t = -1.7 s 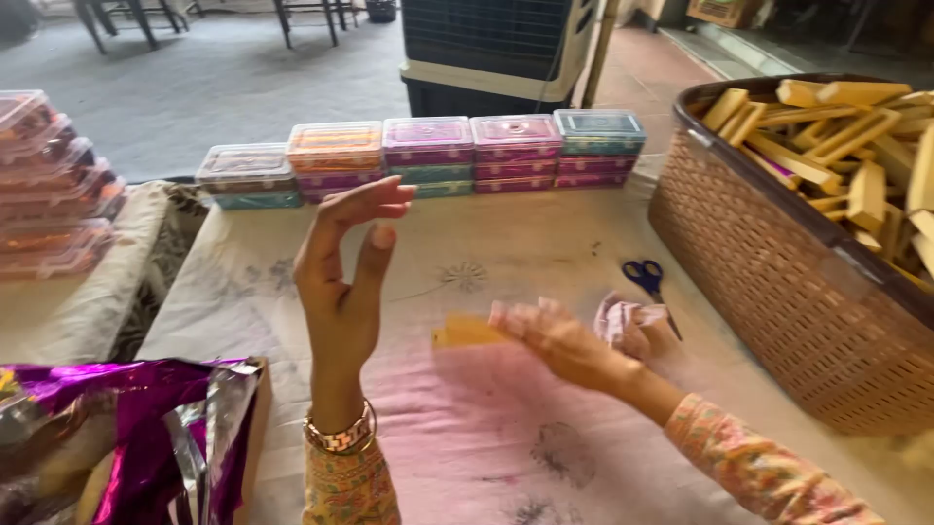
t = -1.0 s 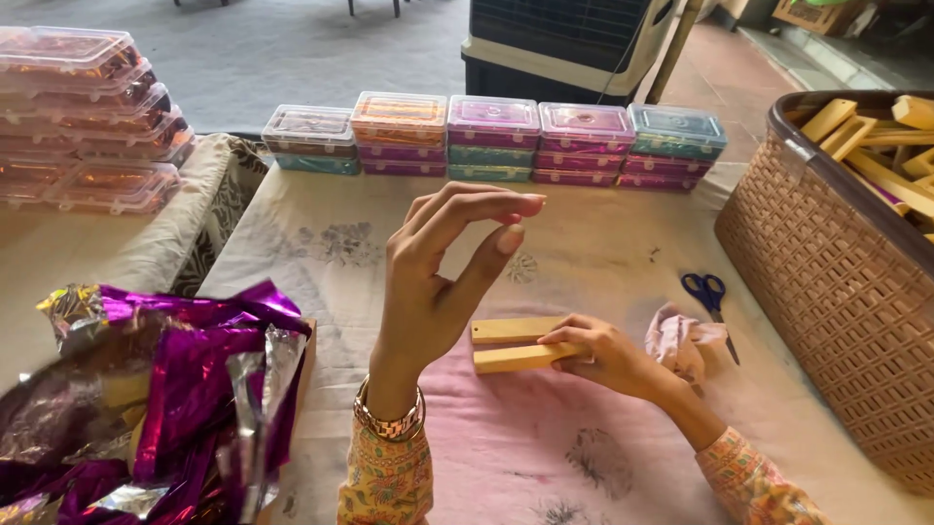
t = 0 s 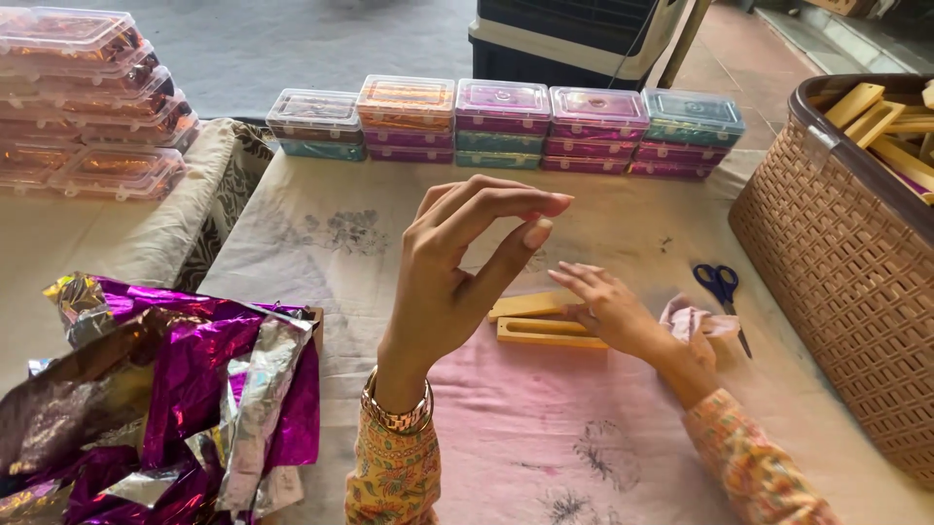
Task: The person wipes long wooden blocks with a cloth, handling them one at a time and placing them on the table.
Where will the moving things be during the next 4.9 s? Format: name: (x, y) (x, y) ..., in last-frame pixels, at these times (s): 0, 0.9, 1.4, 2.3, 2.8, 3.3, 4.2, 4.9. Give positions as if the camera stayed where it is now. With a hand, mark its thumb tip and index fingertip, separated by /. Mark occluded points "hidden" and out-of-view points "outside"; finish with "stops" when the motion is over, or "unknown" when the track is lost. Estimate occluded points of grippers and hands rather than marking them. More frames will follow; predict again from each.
slotted wooden block: (552, 332) (552, 332) (571, 351) (580, 366) (587, 350) stops
slotted wooden block: (537, 303) (549, 320) (577, 321) (552, 310) stops
pale pink cloth: (696, 327) (696, 327) (696, 327) (696, 327) (572, 345) (609, 317) (596, 345) (576, 346)
left hand: (542, 225)/(557, 198) (582, 245)/(589, 220) (567, 352)/(565, 326) (547, 397)/(546, 332) (563, 391)/(553, 328) (555, 389)/(550, 338) stops
right hand: (564, 312)/(553, 272) (556, 316)/(555, 305) (575, 306)/(570, 284) (652, 346)/(640, 305) (589, 366)/(578, 342) (605, 352)/(611, 332) (590, 362)/(596, 352) (596, 375)/(569, 362)

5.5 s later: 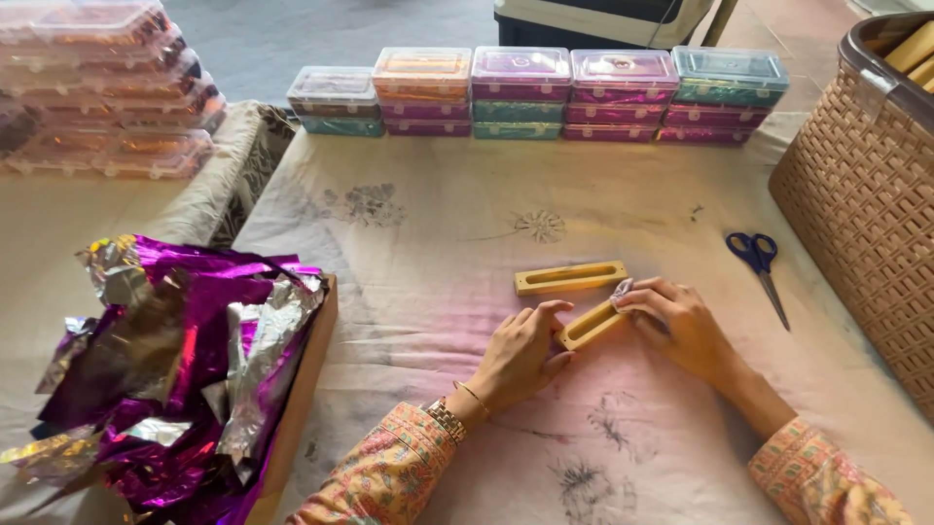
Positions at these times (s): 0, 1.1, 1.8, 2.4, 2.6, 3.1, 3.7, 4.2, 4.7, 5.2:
slotted wooden block: (598, 321) (606, 316) (610, 311) (596, 322) (594, 321) (618, 310) (604, 317) stops
pale pink cloth: (623, 295) (559, 333) (560, 325) (601, 304) (609, 302) (583, 315) (587, 307) (620, 291) stops
right hand: (633, 317)/(621, 301) (588, 384)/(555, 346) (586, 366)/(557, 329) (617, 332)/(597, 311) (622, 331)/(608, 308) (602, 342)/(573, 325) (615, 334)/(581, 316) (626, 318)/(616, 305) (638, 319)/(629, 306) (631, 322)/(622, 302)

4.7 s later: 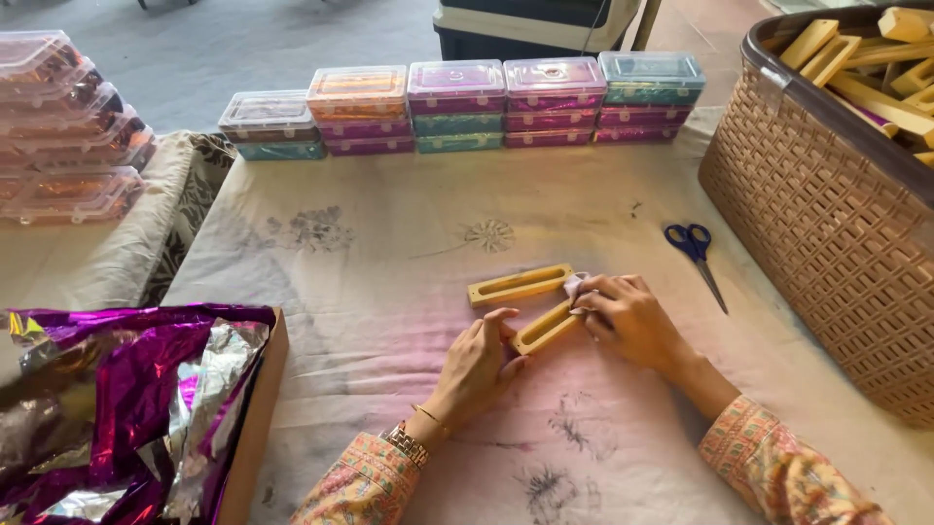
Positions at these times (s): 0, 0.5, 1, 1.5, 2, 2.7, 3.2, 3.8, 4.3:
pale pink cloth: (578, 289) (574, 292) (571, 291) (572, 291) (563, 294) (536, 314) (560, 298) (535, 313) (522, 324)
right hand: (589, 317)/(579, 305) (583, 321)/(573, 302) (581, 319)/(572, 306) (585, 313)/(574, 303) (578, 318)/(556, 292) (570, 338)/(529, 318) (580, 320)/(554, 307) (568, 338)/(536, 318) (550, 353)/(521, 329)

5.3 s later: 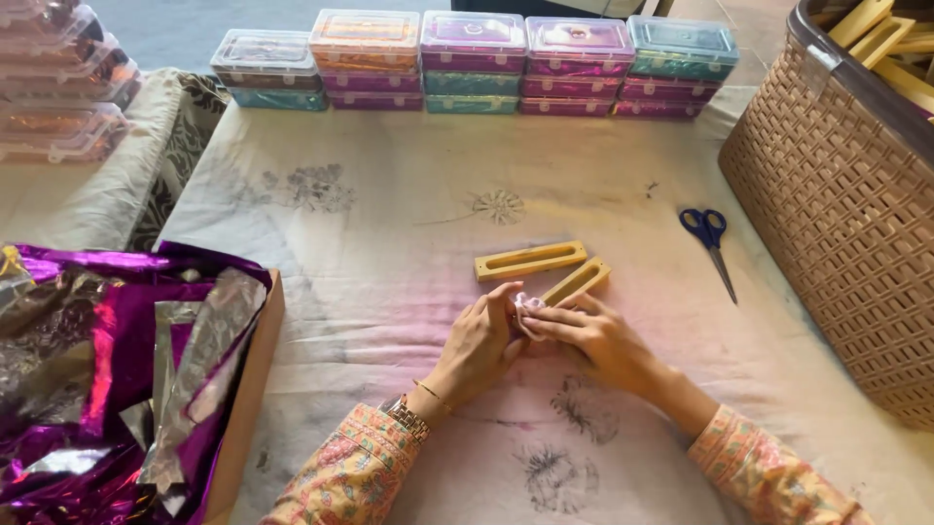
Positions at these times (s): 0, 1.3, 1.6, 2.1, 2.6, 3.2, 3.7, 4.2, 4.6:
slotted wooden block: (566, 290) (565, 291) (555, 297) (564, 297) (564, 292) (561, 300) (563, 300) (560, 303) (555, 307)
pale pink cloth: (528, 311) (525, 305) (568, 275) (554, 289) (532, 307) (551, 291) (551, 288) (560, 288) (567, 284)
right hand: (560, 336)/(527, 315) (559, 334)/(525, 309) (581, 312)/(554, 286) (579, 320)/(546, 294) (547, 345)/(522, 318) (557, 330)/(548, 313) (573, 328)/(544, 304) (569, 319)/(556, 306) (586, 311)/(569, 298)

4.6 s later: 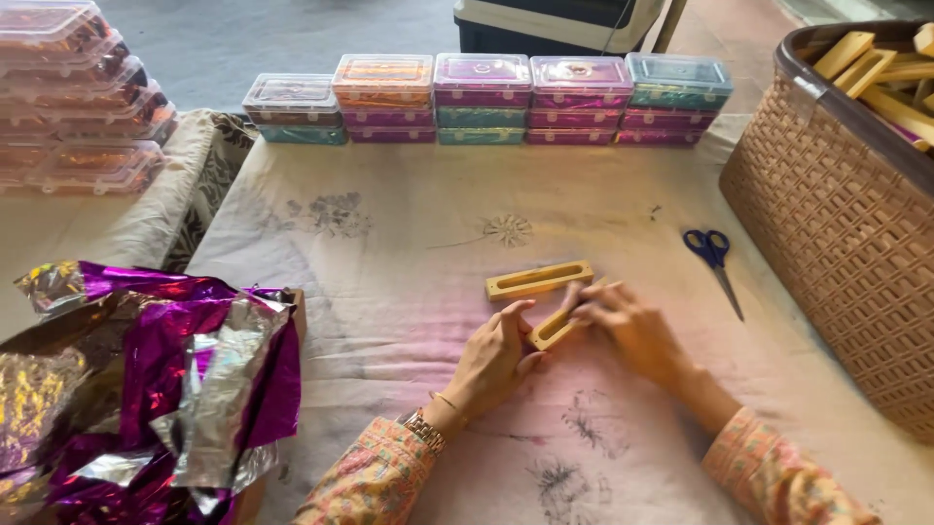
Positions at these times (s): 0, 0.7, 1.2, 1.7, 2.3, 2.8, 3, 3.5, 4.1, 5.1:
slotted wooden block: (566, 319) (572, 311) (577, 307) (582, 308) (571, 313) stops
pale pink cloth: (576, 298) (563, 297) (541, 319) (544, 319) (561, 297) (574, 292) (568, 296) (571, 297) (614, 276) (564, 302)
left hand: (544, 356)/(527, 302) (541, 353)/(527, 298) (537, 353)/(525, 299) (541, 354)/(527, 298) (543, 355)/(526, 300) (544, 355)/(527, 300) (544, 356)/(526, 302) (545, 355)/(527, 300) (552, 353)/(536, 319) (537, 342)/(525, 289)
right hand: (596, 324)/(579, 311) (594, 330)/(567, 309) (566, 349)/(547, 326) (576, 339)/(560, 330) (588, 329)/(555, 299) (594, 321)/(574, 302) (589, 328)/(565, 306) (594, 327)/(565, 303) (623, 289)/(614, 267) (593, 330)/(564, 310)

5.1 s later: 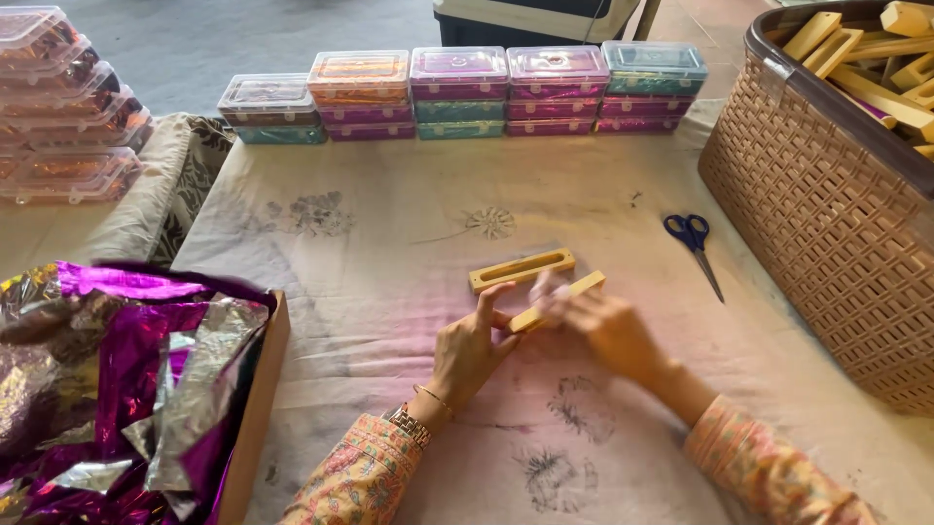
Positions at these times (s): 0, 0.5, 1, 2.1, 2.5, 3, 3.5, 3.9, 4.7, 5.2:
slotted wooden block: (558, 302) (553, 301) (551, 300) (551, 304) (553, 302) (554, 301) (551, 300) (542, 304) (543, 317) (548, 313)
pale pink cloth: (547, 293) (552, 288) (553, 285) (597, 290) (604, 297) (602, 294) (513, 321) (572, 294) (551, 284) (590, 276)
left hand: (522, 334)/(507, 282) (517, 333)/(506, 281) (518, 334)/(505, 278) (517, 334)/(505, 283) (514, 335)/(500, 283) (517, 335)/(504, 280) (526, 337)/(503, 279) (513, 325)/(496, 277) (532, 349)/(513, 288) (532, 351)/(509, 286)
right hand: (577, 319)/(547, 301) (571, 322)/(560, 305) (583, 320)/(556, 296) (597, 297)/(580, 278) (609, 286)/(597, 260) (610, 284)/(593, 263) (531, 351)/(511, 337) (587, 304)/(573, 293) (567, 293)/(569, 282) (593, 293)/(585, 274)

